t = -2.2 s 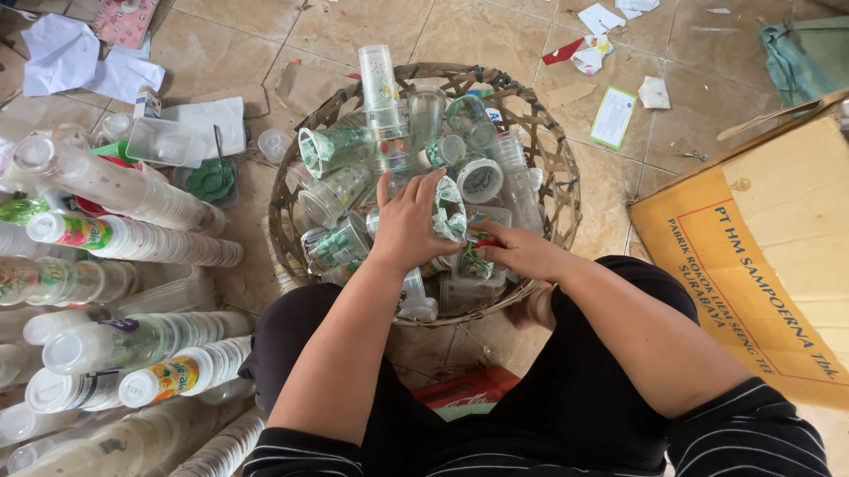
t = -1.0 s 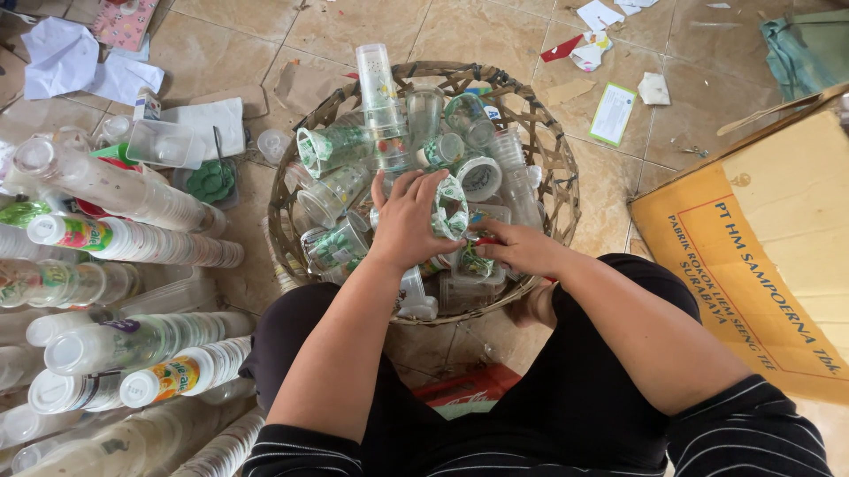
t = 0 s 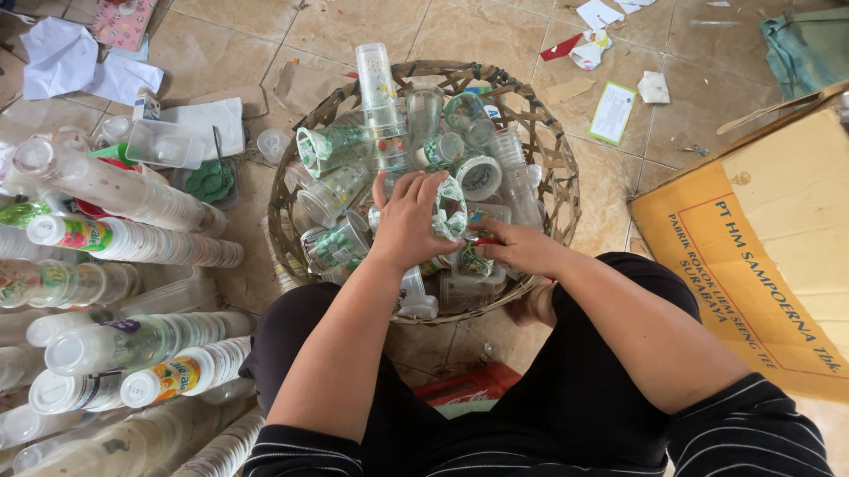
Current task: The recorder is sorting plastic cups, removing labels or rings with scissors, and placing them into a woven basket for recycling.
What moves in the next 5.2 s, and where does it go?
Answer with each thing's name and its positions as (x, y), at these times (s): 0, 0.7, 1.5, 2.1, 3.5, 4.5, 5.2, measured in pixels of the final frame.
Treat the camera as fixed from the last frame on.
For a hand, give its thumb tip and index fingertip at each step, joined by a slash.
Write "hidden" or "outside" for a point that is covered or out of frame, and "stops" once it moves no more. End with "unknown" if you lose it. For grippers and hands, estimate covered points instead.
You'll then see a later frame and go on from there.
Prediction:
right hand: (478, 246)/(470, 230) (477, 250)/(468, 228) (472, 240)/(468, 229) (476, 243)/(469, 230) (477, 246)/(474, 239) (477, 247)/(479, 248) (475, 245)/(478, 249)

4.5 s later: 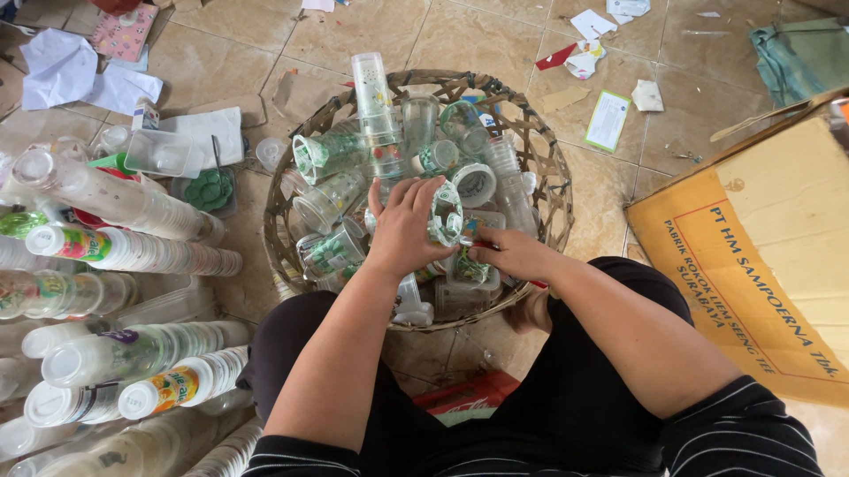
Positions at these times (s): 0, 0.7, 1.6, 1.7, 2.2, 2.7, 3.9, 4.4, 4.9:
right hand: (473, 252)/(476, 253) (471, 251)/(474, 255) (470, 253)/(474, 258) (468, 253)/(473, 259) (470, 252)/(476, 259) (471, 252)/(478, 258) (476, 245)/(464, 221) stops

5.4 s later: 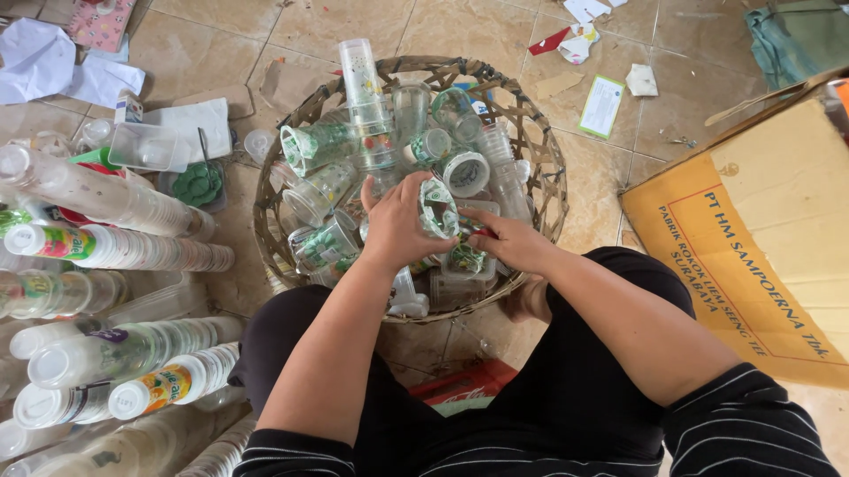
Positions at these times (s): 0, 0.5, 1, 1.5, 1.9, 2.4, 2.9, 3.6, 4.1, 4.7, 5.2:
left hand: (454, 238)/(428, 176) (460, 243)/(432, 179) (457, 239)/(444, 162) (454, 238)/(444, 176) (454, 236)/(442, 174) (454, 241)/(436, 175) (451, 249)/(439, 182) (445, 249)/(441, 183) (451, 249)/(441, 186) (455, 253)/(436, 189) (459, 247)/(430, 179)

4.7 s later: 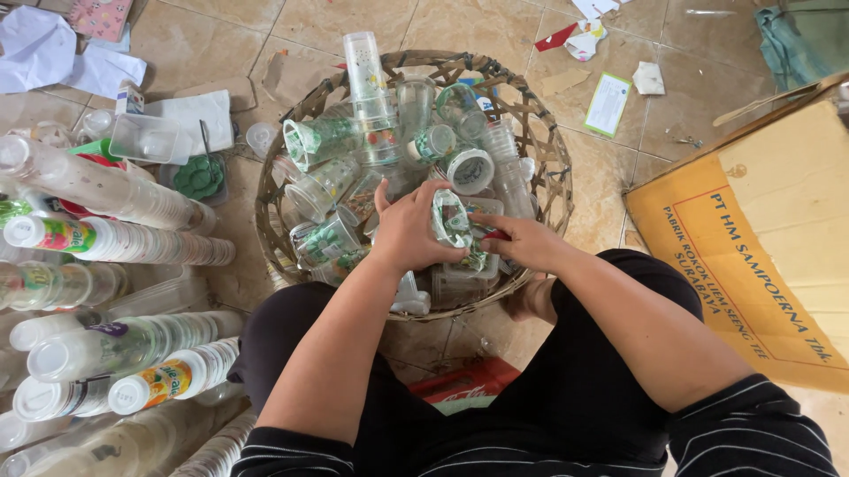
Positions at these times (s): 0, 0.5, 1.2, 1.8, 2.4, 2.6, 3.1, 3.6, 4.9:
left hand: (462, 252)/(444, 187) (466, 246)/(439, 177) (456, 239)/(445, 174) (461, 237)/(441, 175) (460, 242)/(443, 177) (459, 245)/(441, 179) (466, 254)/(446, 178) (466, 244)/(443, 169) (464, 244)/(445, 177)

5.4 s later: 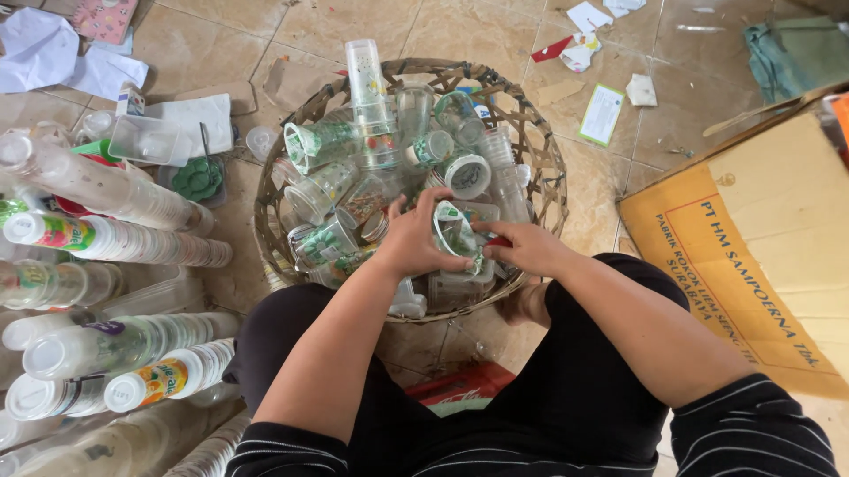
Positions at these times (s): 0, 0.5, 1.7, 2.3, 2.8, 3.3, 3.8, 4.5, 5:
clear plastic cup with green and white lid remnants: (450, 232) (454, 222) (447, 228) (439, 216) (422, 217) (404, 195) stops
red-handled cutter: (497, 241) (498, 230) (498, 237) (491, 224) (497, 209) (495, 232) (485, 214) (478, 219) (484, 208)
small clear rectangular tub of label scraps: (468, 264) (468, 264) (468, 264) (468, 264) (468, 264) (467, 244) (466, 248) (460, 258) (449, 246)
left hand: (468, 264)/(447, 197) (477, 259)/(449, 178) (466, 261)/(447, 196) (465, 235)/(442, 186) (447, 231)/(417, 191) (436, 212)/(389, 165) stops
right hand: (486, 253)/(475, 229) (485, 232)/(475, 206) (490, 246)/(474, 218) (485, 231)/(471, 212) (493, 219)/(481, 198) (496, 250)/(499, 240) (492, 217)/(494, 216) (479, 225)/(484, 225) (480, 216)/(487, 213)

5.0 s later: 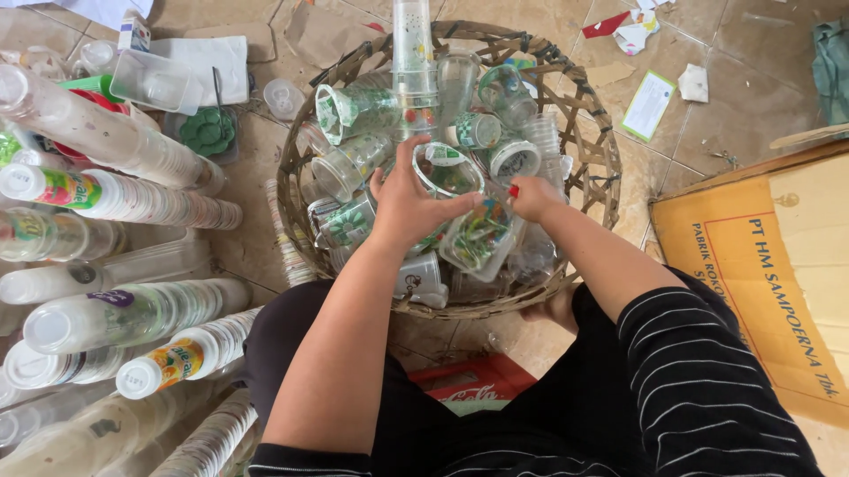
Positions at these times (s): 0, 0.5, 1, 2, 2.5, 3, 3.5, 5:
clear plastic cup with green and white lid remnants: (443, 176) (445, 178) (437, 176) (425, 166) (425, 167) (427, 166) (427, 167) (446, 191)
red-handled cutter: (513, 192) (526, 208) (512, 197) hidden hidden hidden (476, 161) (495, 214)
small clear rectangular tub of label scraps: (480, 233) (505, 248) (471, 227) (456, 233) (461, 227) (458, 224) (456, 221) (461, 233)
left hand: (480, 202)/(428, 141) (481, 198)/(430, 140) (474, 198)/(419, 142) (464, 187)/(405, 134) (463, 190)/(406, 136) (462, 186)/(407, 135) (464, 188)/(408, 135) (465, 235)/(443, 153)
right hand: (509, 201)/(516, 198) (535, 224)/(537, 223) (511, 209)/(515, 208) (461, 186)/(467, 167) (459, 176)/(467, 164) (459, 174)/(461, 166) (474, 159)/(469, 155) (489, 228)/(482, 200)

